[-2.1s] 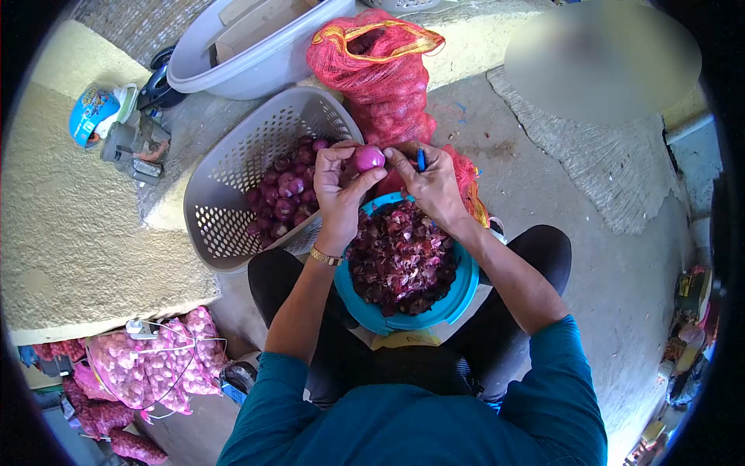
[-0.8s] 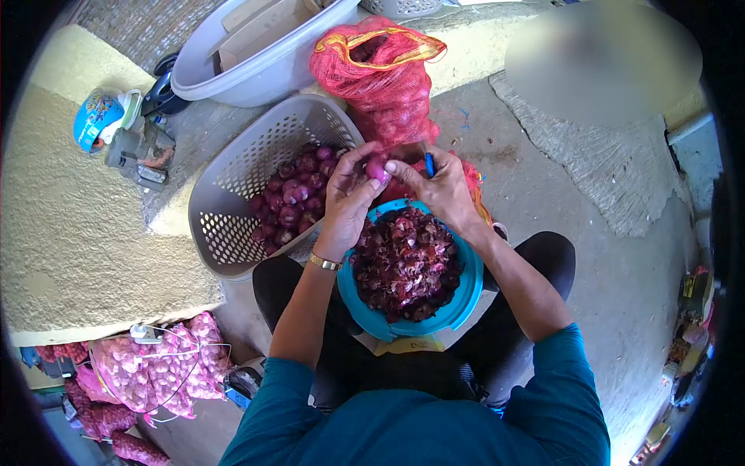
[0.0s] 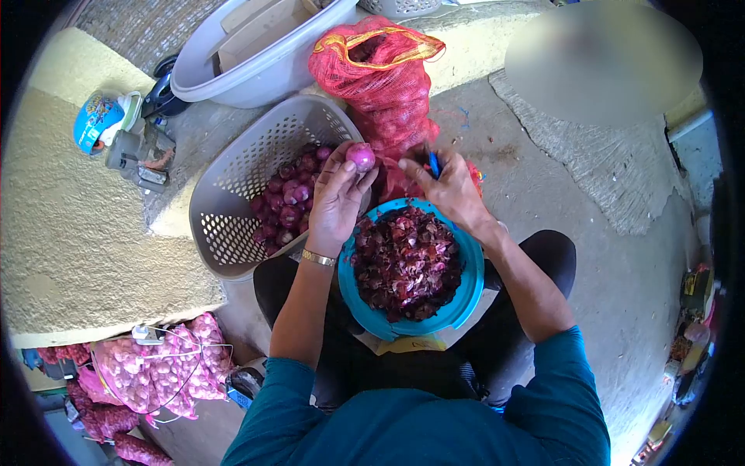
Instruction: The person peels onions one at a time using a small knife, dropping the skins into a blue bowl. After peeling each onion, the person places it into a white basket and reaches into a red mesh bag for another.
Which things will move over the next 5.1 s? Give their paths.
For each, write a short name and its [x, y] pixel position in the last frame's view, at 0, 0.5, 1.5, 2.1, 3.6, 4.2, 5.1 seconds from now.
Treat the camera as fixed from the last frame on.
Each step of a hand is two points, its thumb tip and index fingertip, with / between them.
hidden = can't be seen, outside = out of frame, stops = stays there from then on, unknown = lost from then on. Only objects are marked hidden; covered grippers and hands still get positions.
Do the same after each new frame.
glossy purple onion: [361, 157] [359, 161] [382, 182] [362, 164] [374, 176] [370, 174] [369, 171]
small blue-handled knife: [434, 164] [418, 211] [419, 174] [429, 179] [415, 173] [419, 173] [423, 171]
left hand: [346, 164]/[352, 143] [339, 160]/[361, 149] [370, 174]/[382, 171] [353, 167]/[362, 147] [384, 178]/[366, 169] [379, 176]/[364, 168] [374, 173]/[363, 165]
right hand: [405, 163]/[410, 161] [408, 232]/[416, 223] [403, 180]/[404, 166] [406, 198]/[407, 180] [394, 181]/[395, 165] [390, 178]/[390, 169] [391, 172]/[395, 172]

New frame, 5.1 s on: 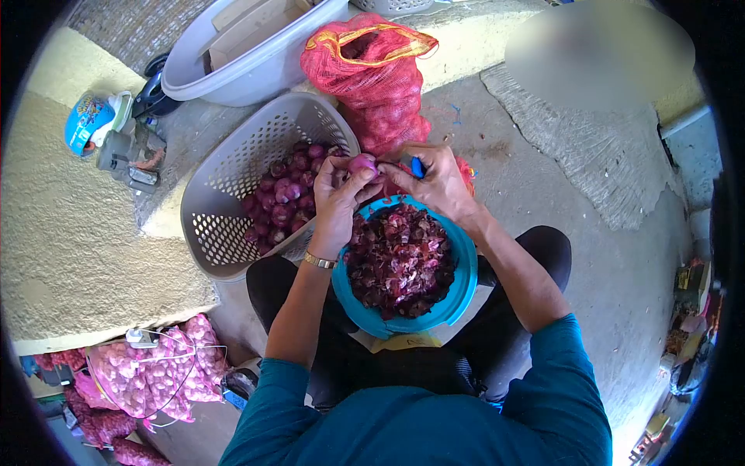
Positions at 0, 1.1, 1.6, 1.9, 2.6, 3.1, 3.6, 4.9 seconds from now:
glossy purple onion: [362, 168] [364, 160] [360, 175] [363, 185] [361, 184] [354, 176] [361, 184] [357, 186]
small blue-handled knife: [417, 168] [417, 149] [395, 163] [403, 177] [397, 188] [410, 185] [410, 175] [395, 186]
left hand: [367, 170]/[356, 163] [352, 162]/[361, 143] [333, 156]/[369, 166] [344, 157]/[374, 179] [350, 156]/[367, 189] [331, 151]/[364, 168] [343, 155]/[371, 175] [339, 158]/[363, 181]
right hand: [385, 169]/[389, 169] [395, 147]/[410, 148] [386, 169]/[395, 165] [375, 194]/[374, 174] [382, 192]/[384, 180] [391, 211]/[396, 195] [377, 189]/[376, 178] [366, 189]/[362, 172]

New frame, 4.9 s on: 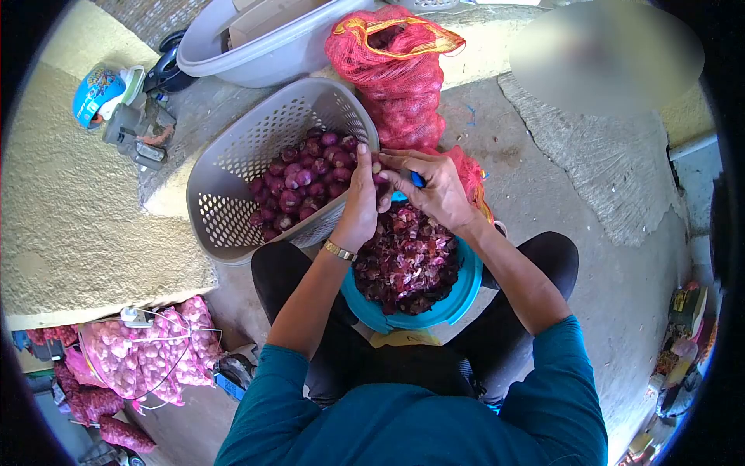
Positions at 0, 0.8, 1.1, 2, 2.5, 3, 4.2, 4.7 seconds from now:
glossy purple onion: [377, 176] [377, 166] [383, 163] [386, 161] [387, 158] [385, 161] [379, 164] [378, 164]
small blue-handled knife: [417, 179] [423, 163] [431, 162] [430, 159] [437, 154] [430, 154] [427, 157] [424, 163]
left hand: [361, 146]/[383, 172] [357, 147]/[385, 166] [359, 148]/[387, 161] [366, 150]/[387, 145] [368, 149]/[385, 144] [370, 150]/[381, 146] [351, 152]/[385, 151] [353, 143]/[387, 151]
right hand: [387, 180]/[385, 162] [393, 160]/[391, 156] [395, 150]/[391, 151] [397, 148]/[399, 149] [404, 145]/[403, 146] [399, 155]/[400, 153] [398, 156]/[400, 153] [391, 169]/[391, 156]

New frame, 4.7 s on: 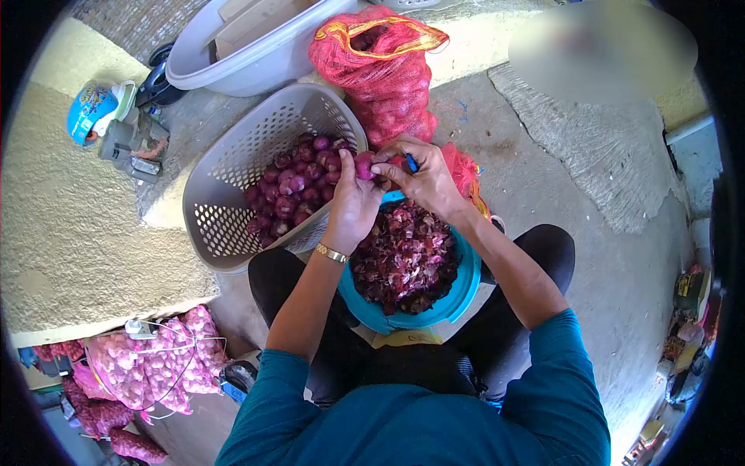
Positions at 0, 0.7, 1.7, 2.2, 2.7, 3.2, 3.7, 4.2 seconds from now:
glossy purple onion: [365, 167] [363, 167] [368, 175] [367, 176] [366, 176] [361, 173] [348, 173] hidden
small blue-handled knife: [411, 163] [412, 170] [412, 183] [410, 182] [411, 178] [412, 180] [420, 165] [413, 208]
left hand: [339, 148]/[374, 154] [340, 150]/[368, 155] [350, 154]/[373, 158] [350, 157]/[373, 158] [348, 154]/[371, 156] [343, 149]/[373, 153] [327, 150]/[351, 160] [329, 119]/[317, 105]
right hand: [378, 171]/[378, 159] [387, 184]/[386, 168] [393, 189]/[378, 178] [384, 187]/[378, 178] [382, 190]/[376, 178] [382, 192]/[380, 183] [398, 165]/[395, 154] [436, 235]/[427, 217]

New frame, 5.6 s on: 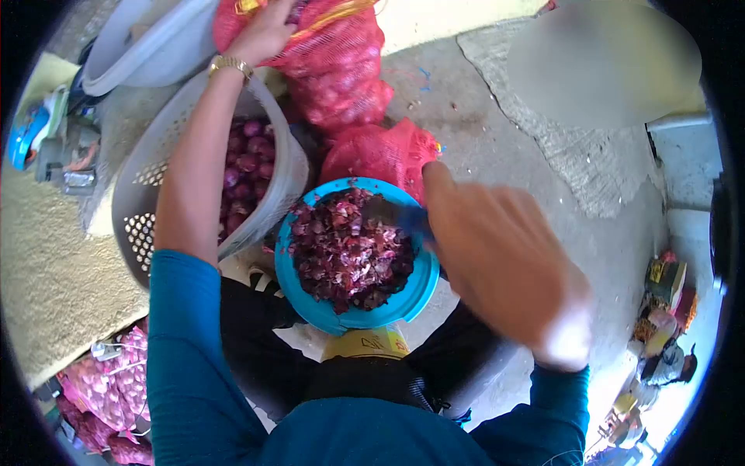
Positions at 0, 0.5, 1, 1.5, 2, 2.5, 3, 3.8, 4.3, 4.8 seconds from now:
red onion with dry skin: hidden [249, 175] [283, 174] [306, 189] [301, 197] [304, 197] [305, 195] [291, 187] [296, 185] [270, 171]
small blue-handled knife: [410, 219] [372, 177] [348, 153] [329, 184] [325, 189] [324, 195] [323, 189] [316, 198] [324, 190] [310, 221]
left hand: [291, 21]/outside [262, 194]/[252, 148] [247, 159]/[303, 163] [253, 173]/[314, 153] [253, 173]/[316, 164] [258, 165]/[310, 173] [254, 162]/[312, 167] [248, 173]/[303, 173] [248, 173]/[305, 162] [235, 154]/[276, 154]
right hand: [440, 242]/[429, 190] [358, 202]/[388, 179] [321, 177]/[351, 153] [292, 231]/[336, 171] [290, 226]/[334, 184] [289, 222]/[340, 189] [289, 223]/[339, 184] [284, 214]/[326, 204] [292, 204]/[333, 189] [287, 242]/[320, 211]

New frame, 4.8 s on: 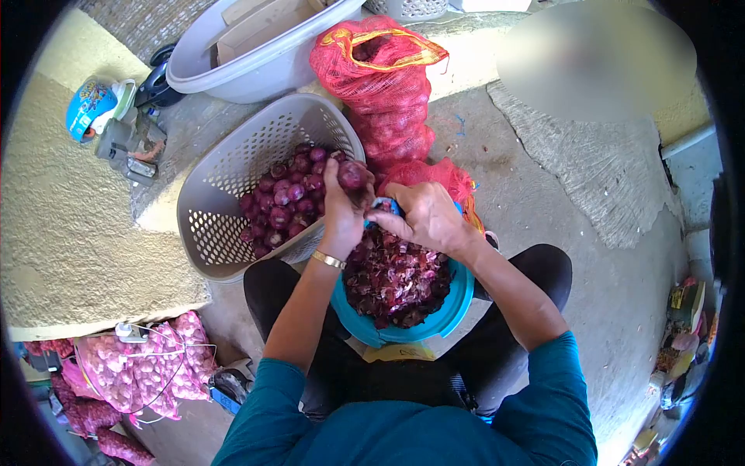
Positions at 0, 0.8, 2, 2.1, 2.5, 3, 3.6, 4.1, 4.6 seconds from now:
red onion with dry skin: [353, 176] [363, 163] [374, 170] [371, 167] [371, 164] [380, 173] [367, 158] [380, 172] [369, 161]
small blue-handled knife: [390, 206] [408, 181] [420, 170] [416, 175] [431, 165] [425, 168] [417, 175] [412, 167] [411, 183]
left hand: [327, 159]/[358, 165] [345, 158]/[364, 147] [367, 169]/[374, 146] [360, 164]/[367, 144] [357, 161]/[365, 141] [373, 178]/[376, 151] [358, 166]/[361, 135] [375, 179]/[381, 144] [356, 166]/[365, 144]
right hand: [373, 218]/[396, 203] [393, 198]/[409, 181] [394, 175]/[408, 174] [392, 179]/[405, 178] [392, 175]/[400, 158] [395, 166]/[407, 163] [389, 184]/[403, 172] [395, 174]/[417, 166] [393, 190]/[408, 185]

